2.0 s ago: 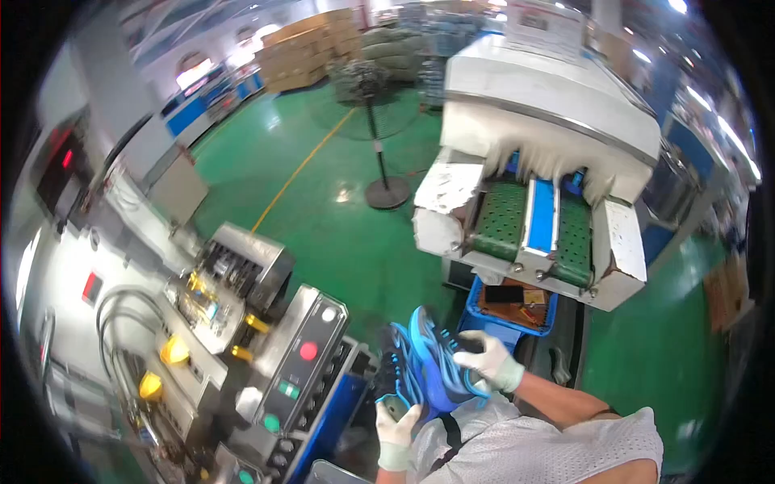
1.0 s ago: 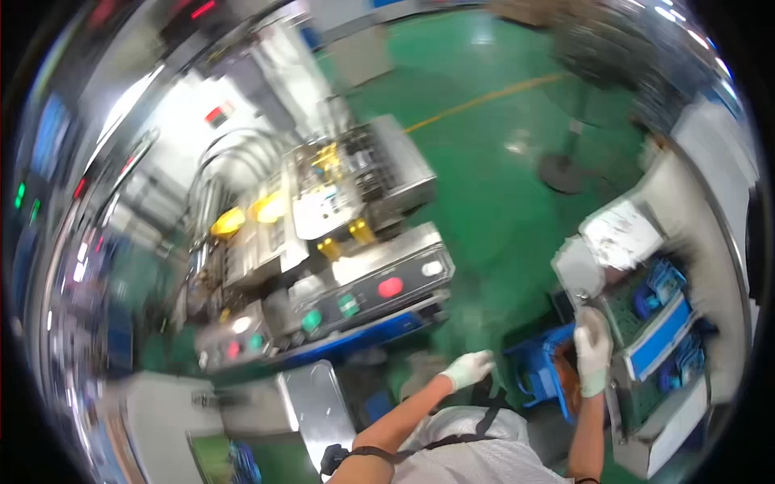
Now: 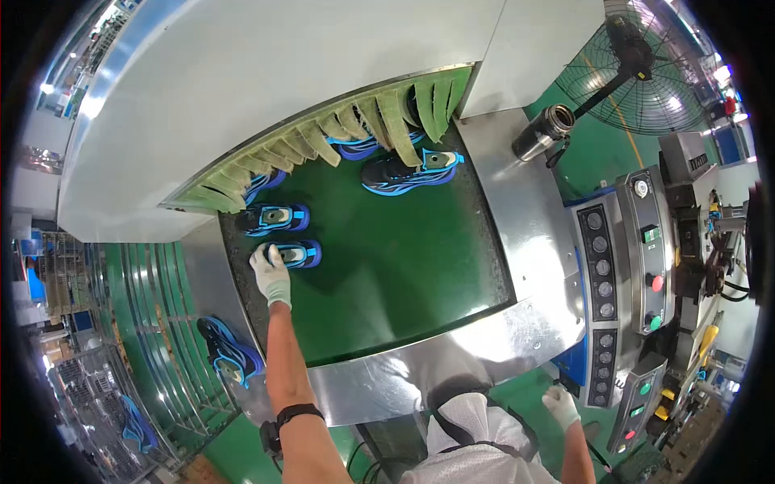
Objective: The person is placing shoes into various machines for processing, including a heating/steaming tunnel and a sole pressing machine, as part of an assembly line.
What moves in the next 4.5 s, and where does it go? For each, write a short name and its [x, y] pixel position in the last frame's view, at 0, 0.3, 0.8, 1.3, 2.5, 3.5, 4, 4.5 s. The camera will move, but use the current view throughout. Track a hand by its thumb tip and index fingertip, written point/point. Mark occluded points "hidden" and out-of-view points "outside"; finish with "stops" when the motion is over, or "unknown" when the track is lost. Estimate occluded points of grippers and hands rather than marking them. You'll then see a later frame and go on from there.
black and blue sneaker: hidden hidden [689, 380] [689, 380] [625, 380] [540, 324] stops
black and blue sneaker: [291, 254] [340, 280] [615, 387] [624, 465] [675, 367] [695, 378] stops
black and blue sneaker: [411, 171] [411, 171] [411, 171] [411, 171] [411, 171] [411, 171] [427, 183] [481, 323]
left hand: [278, 246]/[267, 244] [320, 274]/[315, 270] [610, 392]/[624, 381] [671, 392]/[681, 377] [607, 384]/[616, 358] [474, 298]/[460, 274] [420, 202]/[410, 173] [456, 329]/[461, 304]
right hand: [546, 398]/[551, 390] [505, 368]/[514, 348] [580, 394]/[588, 381] [600, 475]/[602, 458] [670, 357]/[669, 363] [602, 377]/[630, 364] [539, 438]/[544, 434] [524, 364]/[540, 329]

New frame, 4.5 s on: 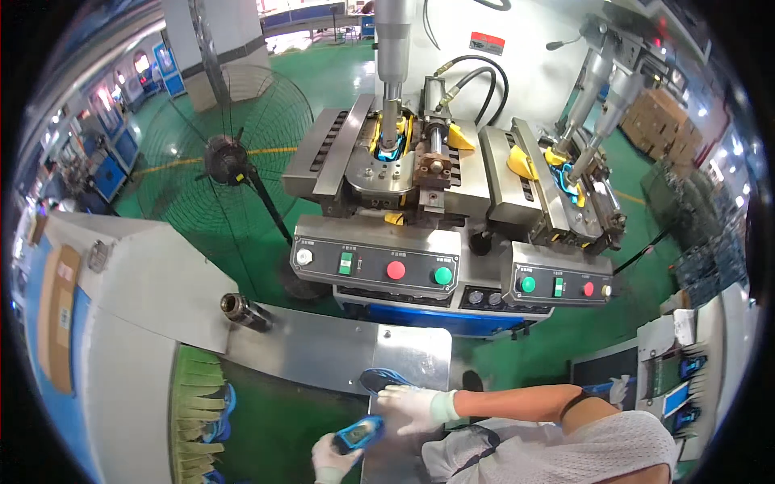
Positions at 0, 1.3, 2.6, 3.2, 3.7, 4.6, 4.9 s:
black and blue sneaker: [385, 382] [385, 382] [385, 382] [385, 382] [391, 392] [674, 410] hidden
black and blue sneaker: [389, 140] [380, 171] [373, 436] [373, 424] [373, 422] [643, 380] [688, 376]
black and blue sneaker: [355, 437] [555, 218] [390, 184] [393, 151] stops
left hand: [361, 448]/[343, 436] [376, 182]/[362, 177] [397, 456]/[373, 461] [411, 427]/[386, 438] [415, 426]/[380, 432] [610, 398]/[609, 387] [662, 388]/[668, 371]
right hand: [404, 426]/[385, 399] [559, 262]/[538, 246] [381, 179]/[390, 177] [440, 301]/[420, 271] [409, 395]/[406, 371] [637, 420]/[638, 416] [664, 439]/[668, 446]

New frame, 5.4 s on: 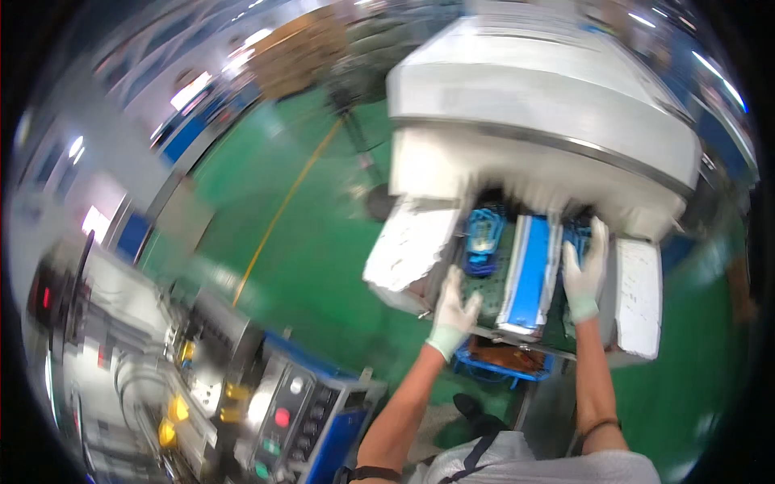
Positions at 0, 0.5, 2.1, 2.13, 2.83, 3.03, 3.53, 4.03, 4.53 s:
black and blue sneaker: [576, 246] hidden [533, 369] stops
black and blue sneaker: [188, 386] [188, 386] [188, 386] [188, 386] [225, 354] [228, 358] [240, 461] outside outside
black and blue sneaker: hidden hidden outside outside [301, 394] [293, 392] [213, 368] [230, 353] [210, 348]
left hand: [478, 298]/[457, 272] outside outside outside [239, 355]/[222, 363] [232, 360]/[220, 360] outside/[241, 476] outside outside
right hand: [569, 251]/[592, 226] [427, 426]/[422, 414] outside outside [330, 415]/[337, 388] [320, 412]/[328, 391] [226, 359]/[233, 353] [237, 353]/[244, 342] [319, 438]/[285, 428]

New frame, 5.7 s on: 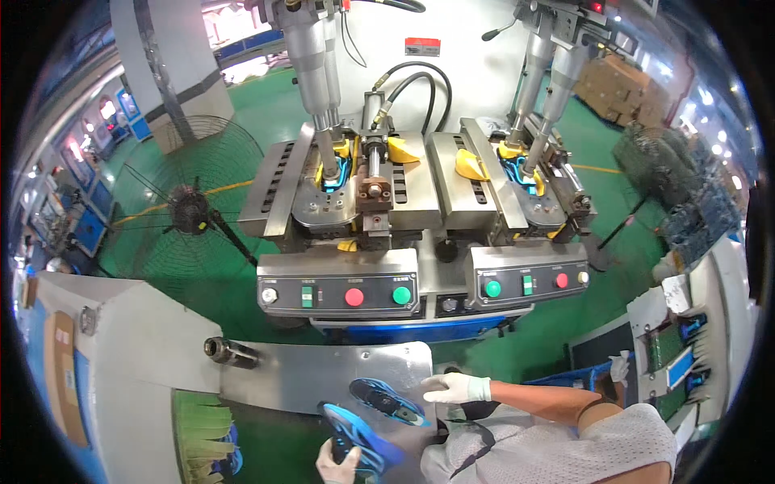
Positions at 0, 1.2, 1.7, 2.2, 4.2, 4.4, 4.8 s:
black and blue sneaker: [387, 401] [387, 401] [387, 401] [387, 401] [592, 368] [676, 385] [698, 391]
black and blue sneaker: [335, 171] [337, 204] [306, 228] [335, 427] [545, 357] [634, 364] [683, 339]
black and blue sneaker: [356, 440] [501, 207] [396, 198] [345, 202] hidden hidden hidden
left hand: [357, 449]/[334, 440] [321, 210]/[311, 207] [285, 261]/[288, 264] [348, 459]/[339, 463] [525, 397]/[515, 381] [610, 380]/[607, 366] [668, 350]/[676, 329]
right hand: [426, 399]/[422, 384] [527, 247]/[496, 235] [414, 205]/[404, 203] [335, 204]/[341, 199] [563, 384]/[564, 378] [645, 396]/[646, 395] [678, 396]/[682, 402]

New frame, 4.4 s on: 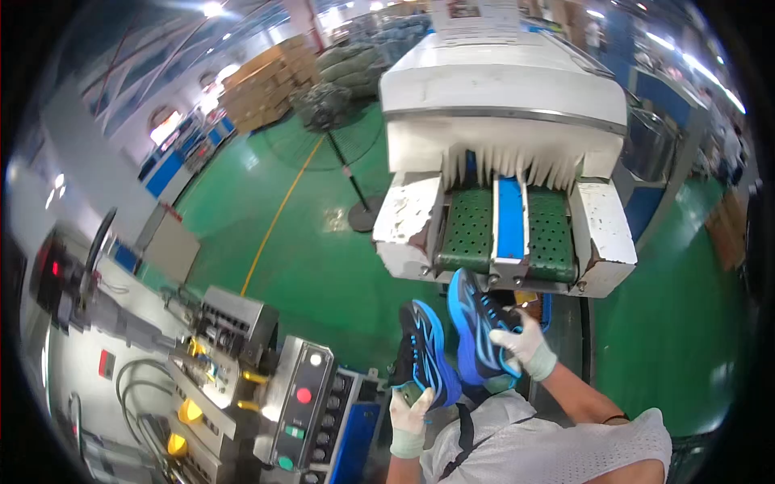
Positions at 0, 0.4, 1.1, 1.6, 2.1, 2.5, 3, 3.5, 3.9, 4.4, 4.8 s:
black and blue sneaker: [483, 329] [550, 198] hidden hidden hidden hidden [464, 310] hidden hidden hidden hidden
black and blue sneaker: [423, 355] [464, 199] [456, 185] [456, 185] [456, 185] [456, 185] [456, 185] [456, 185] [456, 185] [456, 185] hidden
black and blue sneaker: [205, 373] [205, 373] [205, 373] [205, 373] [205, 373] [205, 373] [205, 373] [231, 365] [228, 373] [276, 472] outside
black and blue sneaker: hidden hidden hidden hidden hidden outside [312, 474] [312, 370] [306, 371] [239, 363] [240, 371]
left hand: [426, 388]/[411, 379] [468, 225]/[446, 205] outside outside unknown
right hand: [486, 333]/[496, 309] [541, 212]/[554, 198] [442, 391]/[437, 381] [418, 406]/[419, 402] outside/[395, 478] outside [329, 469]/[321, 456] [341, 372]/[336, 358] [332, 373]/[338, 357] [233, 361]/[238, 353] [239, 370]/[244, 358]

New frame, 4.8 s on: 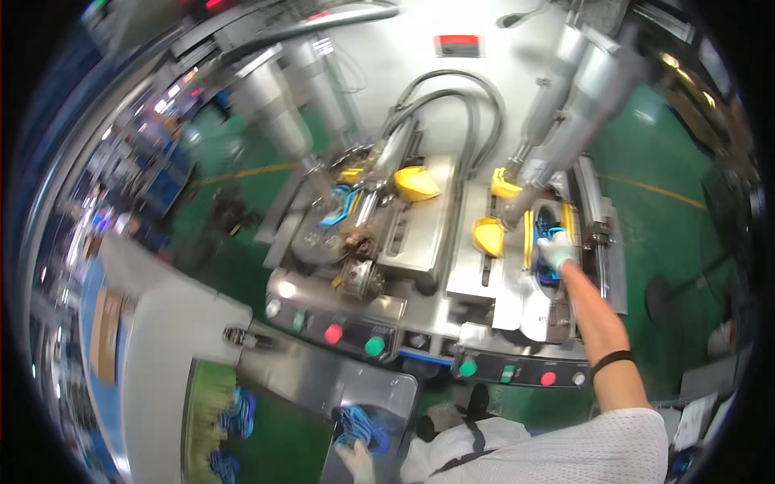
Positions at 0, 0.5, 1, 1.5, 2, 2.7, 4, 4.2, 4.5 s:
black and blue sneaker: [361, 431] [367, 412] stops
black and blue sneaker: [340, 203] [340, 203] [340, 203] [340, 203] [340, 203] [369, 214] [298, 404] [325, 440] [335, 426]
black and blue sneaker: [549, 246] [578, 234] [578, 234] [578, 234] [578, 234] [578, 234] [578, 234] [578, 234] hidden
black and blue sneaker: [241, 413] [241, 413] [253, 401] [278, 422] [335, 411] [480, 334] [393, 221] [382, 224] [392, 210]
left hand: [366, 436]/[356, 429] [386, 422]/[368, 414] [267, 410]/[250, 404] [297, 429]/[285, 425] [328, 398]/[319, 377] [362, 229]/[343, 217] [299, 431]/[297, 430] [335, 456]/[324, 457] [372, 438]/[351, 440]
right hand: [550, 244]/[561, 245] [483, 360]/[488, 328] [533, 426]/[550, 403] [408, 425]/[422, 401] [360, 419]/[378, 411] [492, 372]/[486, 334] [386, 210]/[391, 208] [381, 213]/[396, 208] [376, 194]/[384, 200]

